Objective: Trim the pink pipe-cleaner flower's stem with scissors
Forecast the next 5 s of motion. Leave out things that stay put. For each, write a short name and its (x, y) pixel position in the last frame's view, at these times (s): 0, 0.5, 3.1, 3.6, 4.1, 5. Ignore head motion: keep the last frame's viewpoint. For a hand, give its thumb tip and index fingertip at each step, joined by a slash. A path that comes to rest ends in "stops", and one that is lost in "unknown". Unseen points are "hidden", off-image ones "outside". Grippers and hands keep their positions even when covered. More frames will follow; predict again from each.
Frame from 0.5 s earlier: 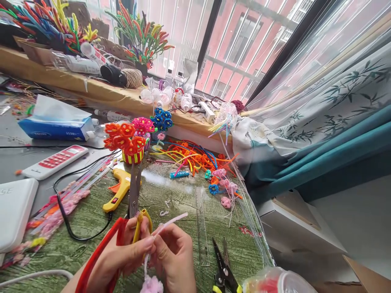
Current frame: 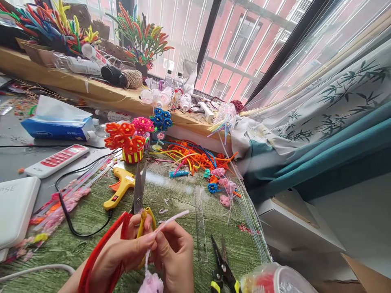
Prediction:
scissors with red and yellow handles: (136, 211) (131, 224) hidden hidden (135, 240) (145, 238)
pink pipe-cleaner flower: (148, 265) (161, 258) (157, 261) (158, 254) (159, 248) (163, 243)
left hand: (158, 232)/(150, 234) (147, 230)/(134, 238) unknown
right hand: (156, 231)/(153, 241) (173, 225)/(167, 236) (163, 235)/(159, 242) unknown

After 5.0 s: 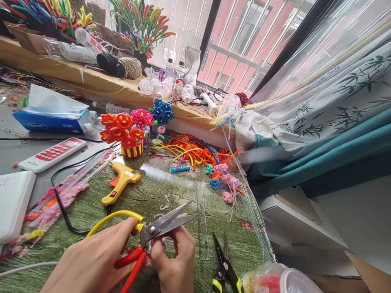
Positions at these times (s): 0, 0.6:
left hand: (126, 249)/(137, 228) (123, 247)/(124, 238)

